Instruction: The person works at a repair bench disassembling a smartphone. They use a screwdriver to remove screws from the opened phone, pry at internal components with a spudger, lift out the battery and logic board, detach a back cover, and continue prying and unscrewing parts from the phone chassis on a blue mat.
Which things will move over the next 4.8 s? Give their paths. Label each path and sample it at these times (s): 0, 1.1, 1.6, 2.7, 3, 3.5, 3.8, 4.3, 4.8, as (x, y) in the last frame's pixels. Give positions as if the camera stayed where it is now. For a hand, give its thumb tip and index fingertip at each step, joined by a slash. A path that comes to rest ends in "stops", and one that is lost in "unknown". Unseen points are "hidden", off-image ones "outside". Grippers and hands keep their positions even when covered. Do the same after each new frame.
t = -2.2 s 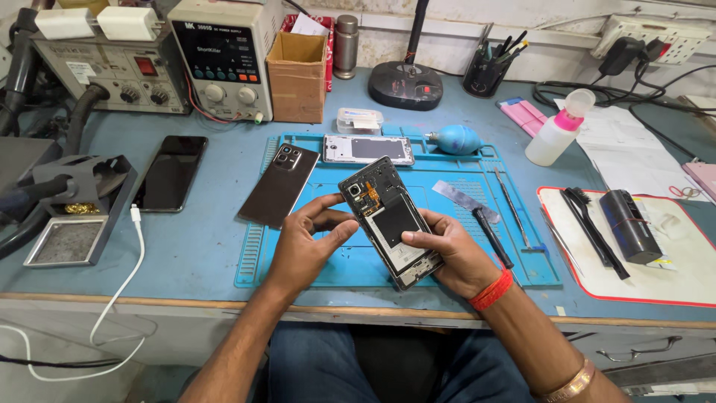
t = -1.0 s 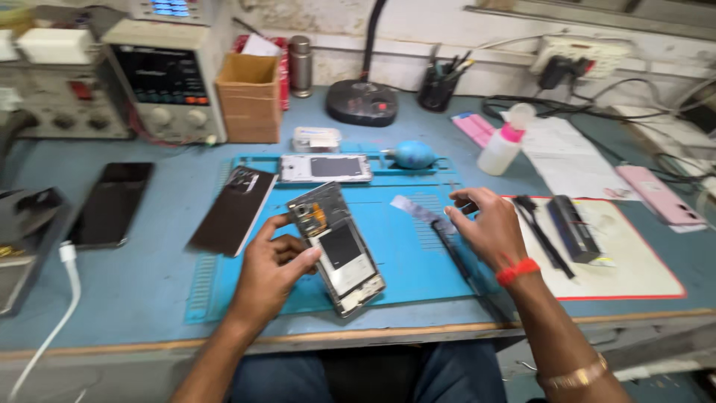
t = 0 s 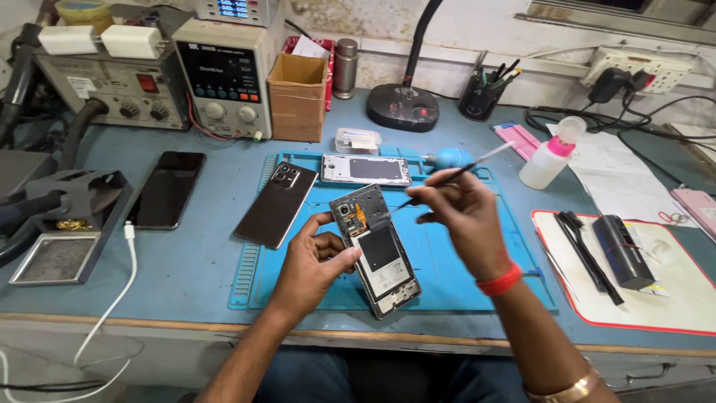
opened smartphone with battery: (375, 251) (377, 255) (375, 255) (370, 253) (367, 250) (381, 250) (384, 255) (387, 250) (392, 246)
metal spudger with black grip: (454, 175) (400, 170) (398, 164) (407, 139) (430, 175) (459, 234) (467, 230) (451, 208) (451, 208)
black motherboard cover with orange flex cable: (362, 213) (359, 217) (359, 219) (356, 216) (348, 213) (352, 219) (354, 225) (357, 228) (361, 228)
left hand: (357, 251)/(347, 221) (358, 251)/(349, 220) (355, 250)/(350, 218) (351, 251)/(347, 220) (346, 245)/(336, 216) (358, 250)/(340, 224) (362, 253)/(340, 225) (372, 252)/(342, 227) (382, 258)/(347, 229)
right hand: (427, 192)/(428, 185) (369, 197)/(371, 188) (371, 188)/(374, 182) (393, 160)/(384, 154) (425, 198)/(416, 188) (456, 249)/(460, 236) (464, 250)/(472, 237) (448, 262)/(449, 204) (413, 292)/(414, 213)

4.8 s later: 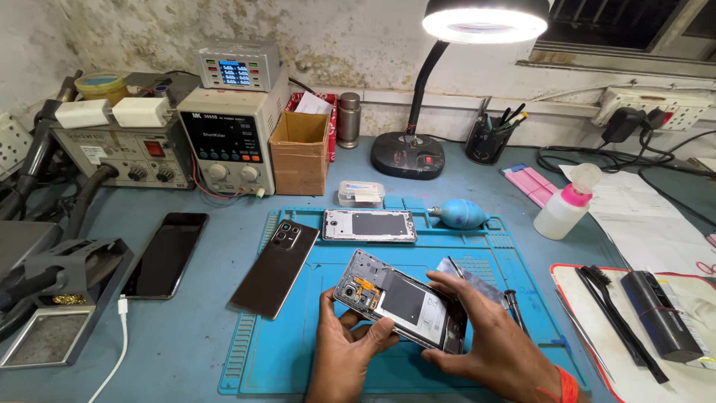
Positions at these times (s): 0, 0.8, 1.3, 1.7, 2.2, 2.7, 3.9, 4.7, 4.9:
opened smartphone with battery: (401, 303) (399, 319) (403, 326) (403, 332) (403, 335) (404, 333) (407, 323) (413, 328) (416, 329)
metal spudger with black grip: (459, 272) (459, 272) (459, 272) (459, 272) (459, 272) (459, 272) (459, 272) (459, 272) (460, 297)
black motherboard cover with orange flex cable: (367, 284) (360, 312) (366, 321) (365, 328) (365, 331) (364, 329) (370, 322) (375, 327) (380, 328)
left hand: (390, 318)/(353, 283) (368, 365)/(351, 260) (364, 369)/(359, 278) (362, 370)/(353, 291) (362, 373)/(355, 293) (363, 372)/(355, 289) (359, 365)/(355, 291) (365, 369)/(363, 299) (370, 369)/(368, 298)
right hand: (424, 359)/(423, 268) (435, 369)/(424, 290) (441, 370)/(425, 292) (439, 378)/(425, 297) (436, 377)/(420, 300) (441, 375)/(427, 298) (444, 359)/(439, 300) (488, 316)/(493, 300) (478, 317)/(489, 313)

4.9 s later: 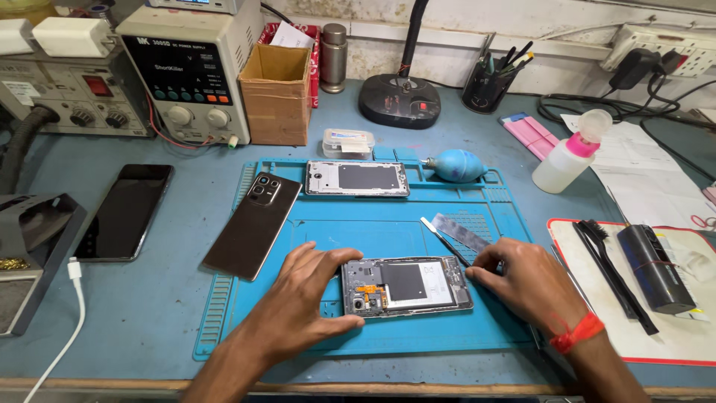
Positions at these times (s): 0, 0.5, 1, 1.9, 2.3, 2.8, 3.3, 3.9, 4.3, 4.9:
metal spudger with black grip: (462, 257) (478, 235) (450, 347) (437, 356) (484, 277) (477, 266) (468, 278) (469, 279) (472, 279) (481, 350)
left hand: (358, 326)/(356, 256) (369, 326)/(366, 250) (362, 325)/(362, 251) (363, 323)/(364, 256) (369, 326)/(366, 252) (365, 322)/(370, 255) (365, 321)/(371, 255) (367, 325)/(373, 255) (382, 322)/(378, 251) (381, 315)/(376, 256)
right hand: (467, 273)/(478, 269) (477, 258)/(475, 237) (418, 336)/(419, 323) (416, 342)/(422, 335) (472, 275)/(468, 274) (456, 266)/(453, 265) (447, 279)/(445, 276) (449, 278)/(444, 276) (449, 277)/(446, 275) (448, 334)/(443, 319)

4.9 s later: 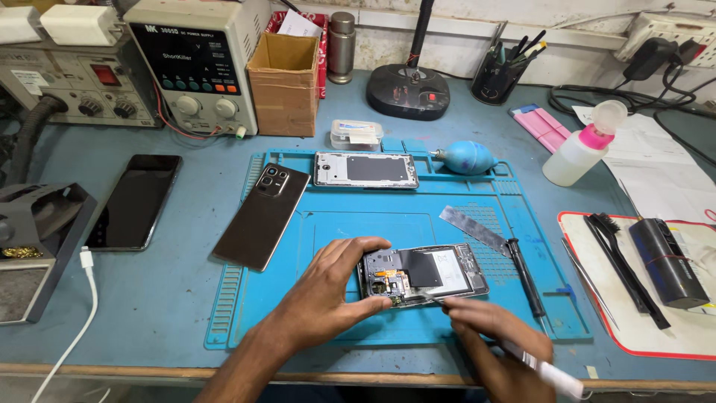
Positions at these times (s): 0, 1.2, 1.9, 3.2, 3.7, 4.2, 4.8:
metal spudger with black grip: (498, 341) (444, 262) (438, 276) (439, 235) (446, 243) (444, 258) (442, 259)
left hand: (389, 307)/(384, 248) (386, 309)/(383, 241) (384, 311)/(383, 243) (385, 306)/(380, 248) (383, 306)/(378, 248) (384, 304)/(377, 243) (383, 298)/(373, 235)
right hand: (455, 326)/(451, 311) (426, 294)/(433, 260) (440, 285)/(439, 274) (439, 256)/(447, 242) (444, 258)/(448, 244) (427, 311)/(429, 224) (441, 309)/(441, 231)

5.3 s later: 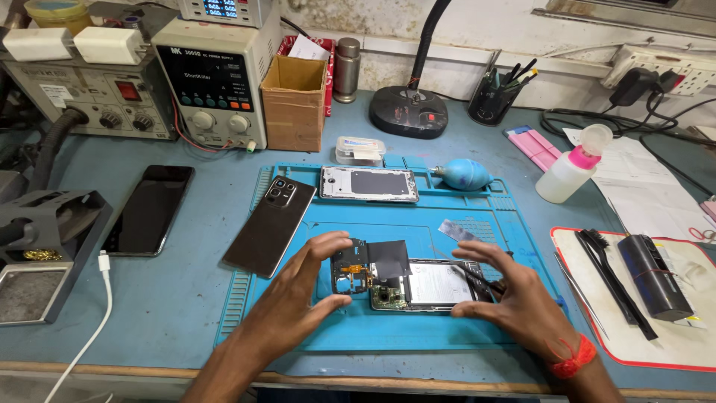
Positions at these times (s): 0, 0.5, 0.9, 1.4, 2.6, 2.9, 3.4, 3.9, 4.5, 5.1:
metal spudger with black grip: (483, 281) (442, 250) (384, 232) (341, 279) (363, 338) (359, 338) (360, 338) (362, 336) (359, 338) (358, 343)
black motherboard cover with orange flex cable: (357, 266) (361, 272) (357, 267) (339, 273) (342, 276) (340, 279) (340, 281) (345, 277) (342, 276) (339, 280)
left hand: (349, 306)/(347, 242) (352, 308)/(355, 252) (347, 301)/(356, 243) (306, 261)/(298, 209) (312, 247)/(314, 228) (316, 252)/(319, 235) (320, 259)/(321, 239) (324, 269)/(329, 236) (326, 266)/(327, 234) (327, 263)/(329, 238)
right hand: (451, 313)/(461, 242) (412, 270)/(408, 237) (372, 260)/(366, 244) (361, 282)/(355, 275) (371, 295)/(358, 288) (362, 297)/(355, 293) (369, 297)/(355, 291) (377, 299)/(358, 285) (372, 297)/(355, 286) (362, 296)/(356, 293)

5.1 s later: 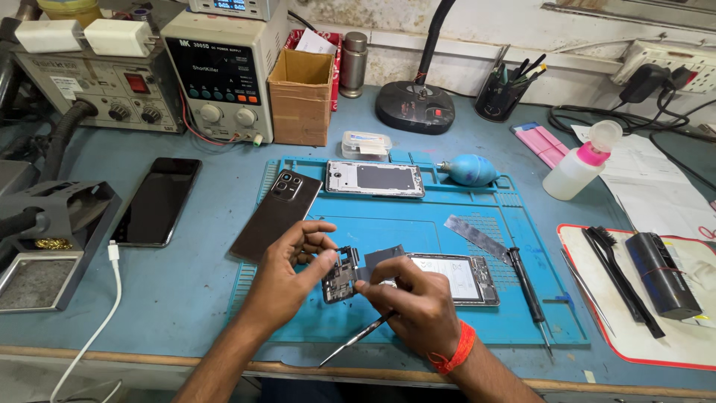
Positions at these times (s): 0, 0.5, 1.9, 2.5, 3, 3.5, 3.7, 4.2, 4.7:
metal spudger with black grip: (365, 332) (439, 237) (445, 233) (463, 245) stops
black motherboard cover with orange flex cable: (343, 274) (369, 246) (351, 243) (345, 244) (345, 243) (361, 246) (367, 246) (375, 246) (375, 245)
left hand: (332, 257)/(334, 232) (335, 249)/(338, 229) (333, 250)/(329, 243) (334, 252)/(327, 241) (338, 254)/(330, 246) (347, 256)/(345, 237) (344, 253)/(346, 235) (335, 250)/(342, 241) (340, 256)/(338, 238)
right hand: (366, 290)/(361, 287) (393, 250)/(390, 244) (440, 241)/(443, 235) (359, 267)/(363, 255) (354, 257)/(363, 249) (379, 251)/(377, 231) (393, 247)/(387, 245) (403, 242)/(394, 243) (402, 243)/(393, 243)

